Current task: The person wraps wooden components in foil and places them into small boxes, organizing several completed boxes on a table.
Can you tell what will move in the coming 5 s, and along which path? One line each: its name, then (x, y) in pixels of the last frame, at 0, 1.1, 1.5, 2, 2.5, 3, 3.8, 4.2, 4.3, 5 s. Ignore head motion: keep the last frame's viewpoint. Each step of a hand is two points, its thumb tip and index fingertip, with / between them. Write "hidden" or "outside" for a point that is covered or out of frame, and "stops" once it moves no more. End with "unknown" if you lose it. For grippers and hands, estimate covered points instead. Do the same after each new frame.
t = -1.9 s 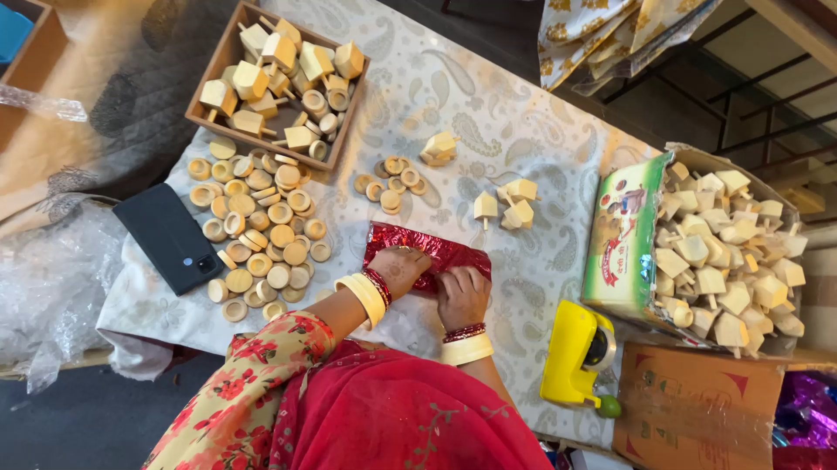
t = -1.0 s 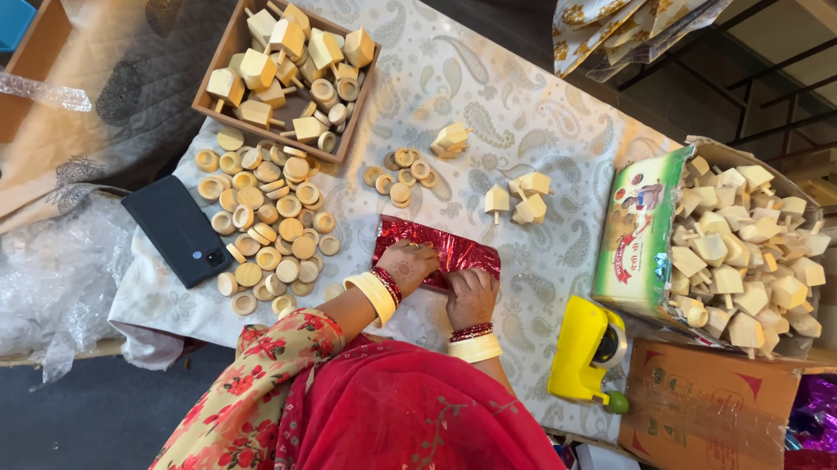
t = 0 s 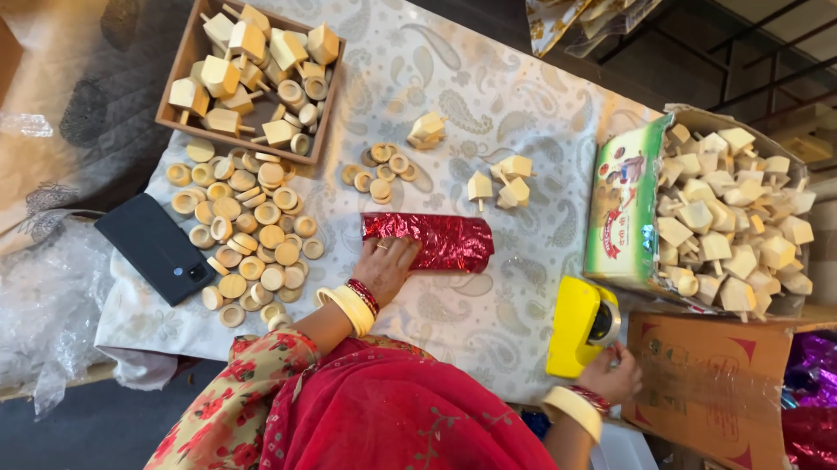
left hand: (414, 272)/(417, 241) (396, 266)/(392, 254) (398, 265)/(396, 251) (396, 263)/(395, 250) (396, 264)/(394, 252) (398, 275)/(402, 263) (395, 271)/(411, 257) (395, 269)/(411, 254) stops
right hand: (611, 349)/(619, 347) (606, 360)/(607, 360) (583, 374)/(585, 371) (577, 372)/(583, 370) (577, 368)/(576, 369) (556, 389)/(555, 385) (430, 246)/(436, 240) (437, 247)/(448, 248) (438, 248)/(449, 248) (441, 265)/(438, 250)

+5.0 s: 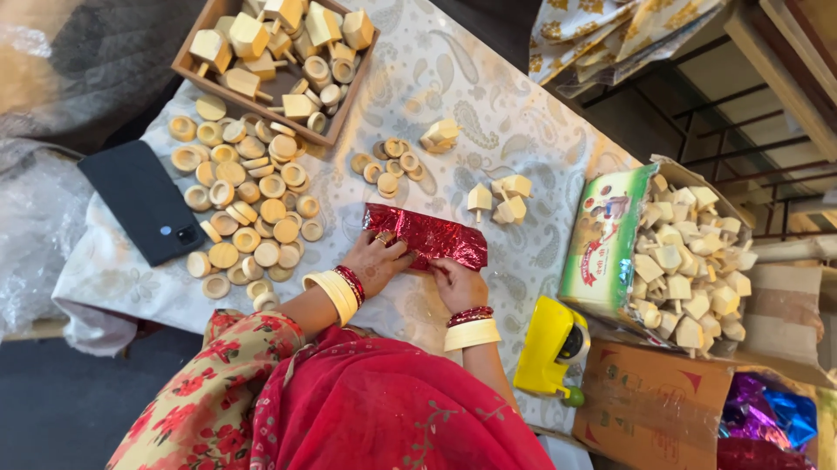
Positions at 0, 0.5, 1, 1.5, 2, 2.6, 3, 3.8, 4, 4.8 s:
red foil-wrapped box: (425, 238) (406, 253) (435, 266) (433, 283) (429, 280) (424, 285) (424, 287) (437, 298) (424, 297) (429, 296)
left hand: (395, 267)/(413, 253) (395, 294)/(377, 265) (440, 261)/(416, 232) (417, 271)/(419, 264) (417, 260)/(409, 265) (428, 256)/(442, 255) (402, 266)/(412, 253) (416, 284)/(426, 269) (413, 287)/(422, 276) (420, 286)/(427, 271)
right hand: (438, 272)/(437, 257) (420, 264)/(438, 231) (450, 270)/(464, 248) (479, 268)/(455, 264) (472, 280)/(452, 265) (438, 284)/(433, 265) (435, 286)/(433, 267) (471, 285)/(465, 272) (503, 288)/(493, 256) (441, 299)/(436, 270)

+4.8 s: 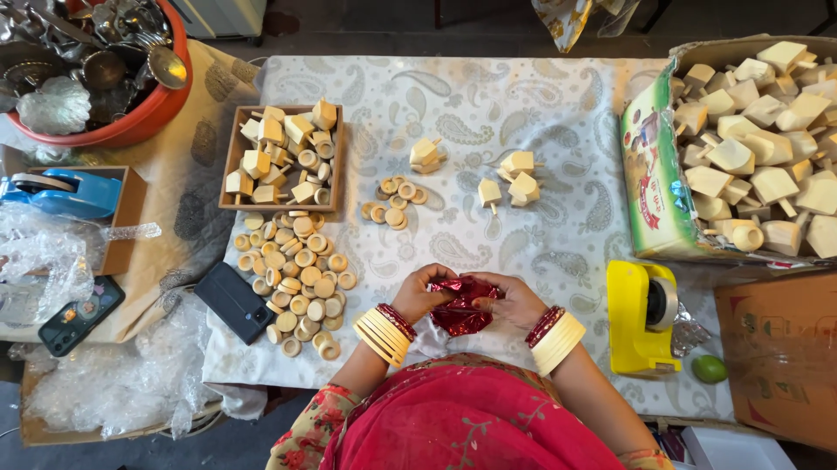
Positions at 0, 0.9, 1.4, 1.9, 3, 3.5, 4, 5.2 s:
red foil-wrapped box: (464, 303) (458, 305) (458, 302) (459, 301) (448, 273) (446, 267) (446, 265) (449, 261)
left hand: (453, 296)/(456, 280) (447, 312)/(449, 282) (436, 308)/(443, 295) (442, 310)/(444, 300) (446, 277)/(429, 250) (440, 268)/(422, 244) (441, 269)/(423, 244) (445, 267)/(429, 241)
right hand: (474, 303)/(463, 276) (475, 297)/(459, 283) (482, 294)/(468, 289) (468, 307)/(466, 272) (660, 350)/(671, 354) (649, 365)/(649, 361) (650, 335)/(661, 333) (638, 334)/(657, 340)

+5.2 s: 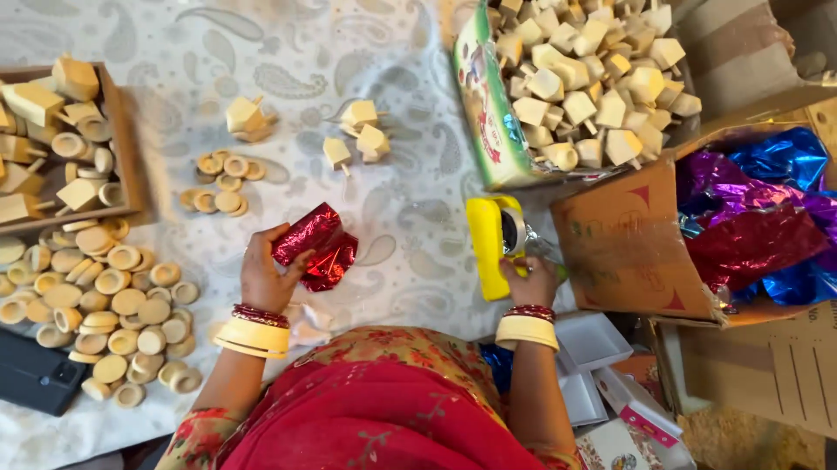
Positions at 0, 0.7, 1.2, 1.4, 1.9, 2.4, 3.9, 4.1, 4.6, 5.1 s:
right hand: (502, 265)/(517, 266) (525, 264)/(532, 259) (544, 263)/(544, 259) (526, 262)/(537, 248) (530, 242)/(535, 240) (540, 290)/(543, 292) (527, 318)/(525, 314) (554, 294)/(536, 297) (502, 305)/(501, 309) (363, 267)/(357, 270)

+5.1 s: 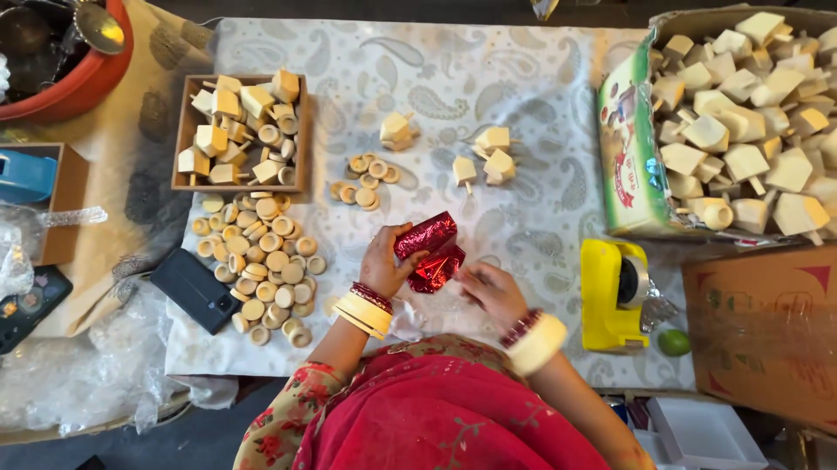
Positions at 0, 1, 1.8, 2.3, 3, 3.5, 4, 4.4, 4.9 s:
red foil-wrapped box: (430, 249) (431, 252) (441, 265) (440, 272) (445, 275) (441, 275) (439, 277) (439, 279) (436, 273)
left hand: (426, 252)/(407, 225) (425, 254)/(411, 229) (440, 284)/(433, 251) (419, 278)/(419, 253) (426, 277)/(427, 271) (426, 300)/(407, 241) (423, 278)/(426, 255) (440, 297)/(431, 248) (436, 275)/(431, 249)
right hand: (464, 276)/(458, 278) (449, 256)/(468, 235) (443, 284)/(438, 230) (464, 310)/(464, 236) (467, 280)/(458, 257) (464, 276)/(453, 255) (465, 286)/(453, 256) (446, 276)/(446, 256) (450, 264)/(445, 255)

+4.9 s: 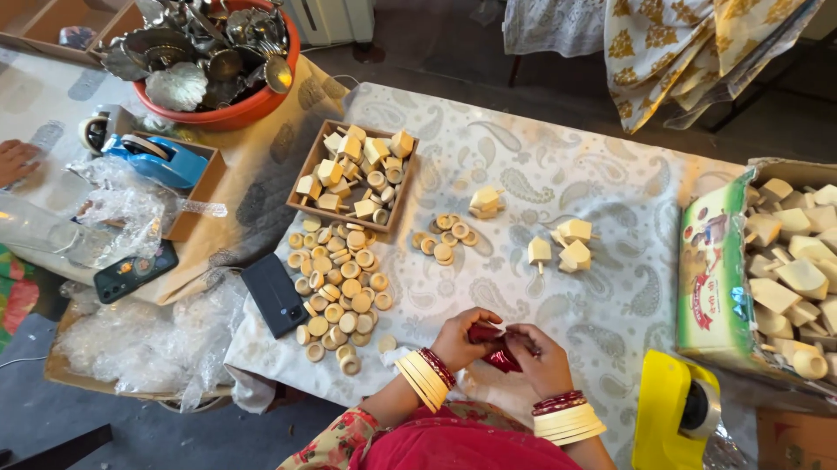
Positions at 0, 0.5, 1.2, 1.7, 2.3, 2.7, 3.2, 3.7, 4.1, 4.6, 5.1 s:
left hand: (496, 348)/(498, 322) (497, 346)/(498, 331) (495, 346)/(497, 330) (485, 298)/(493, 293) (460, 301)/(461, 290) (471, 333)/(483, 317) (477, 341)/(492, 334) (477, 339)/(488, 334) (489, 363)/(494, 341) (495, 356)/(501, 322) (495, 377)/(506, 321)
right hand: (513, 341)/(510, 332) (520, 351)/(517, 338) (509, 354)/(508, 331) (507, 354)/(503, 339) (504, 351)/(502, 335) (505, 349)/(503, 334) (509, 356)/(502, 339) (505, 374)/(501, 346) (506, 367)/(504, 355) (505, 369)/(507, 364) (675, 414)/(677, 406)

